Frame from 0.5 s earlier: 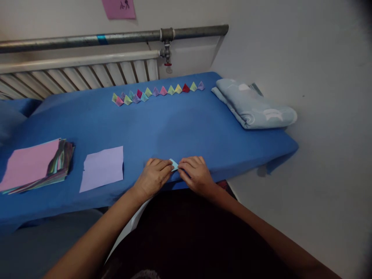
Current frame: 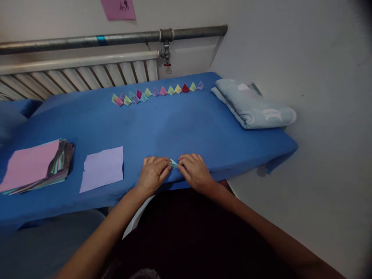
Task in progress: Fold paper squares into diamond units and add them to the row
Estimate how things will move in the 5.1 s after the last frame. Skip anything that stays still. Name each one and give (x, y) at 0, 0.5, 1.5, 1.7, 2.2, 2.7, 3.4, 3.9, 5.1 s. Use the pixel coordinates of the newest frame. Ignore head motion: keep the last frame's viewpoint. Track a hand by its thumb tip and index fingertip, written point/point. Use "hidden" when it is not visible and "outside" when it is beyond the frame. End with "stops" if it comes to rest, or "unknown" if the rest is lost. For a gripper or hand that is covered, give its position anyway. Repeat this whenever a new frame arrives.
left hand: (170, 166)/(172, 165) (170, 165)/(171, 163) (166, 168)/(171, 168) (168, 169)/(171, 171) (169, 170)/(172, 170) (168, 167)/(172, 160) (169, 161)/(170, 157) (170, 161)/(170, 155) (165, 174)/(169, 167)

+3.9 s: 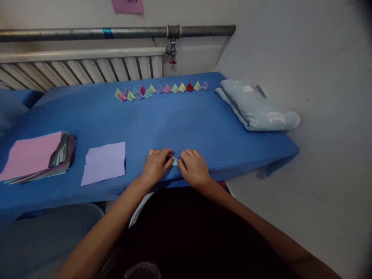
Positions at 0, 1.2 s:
left hand: (172, 158)/(173, 153) (168, 171)/(172, 165)

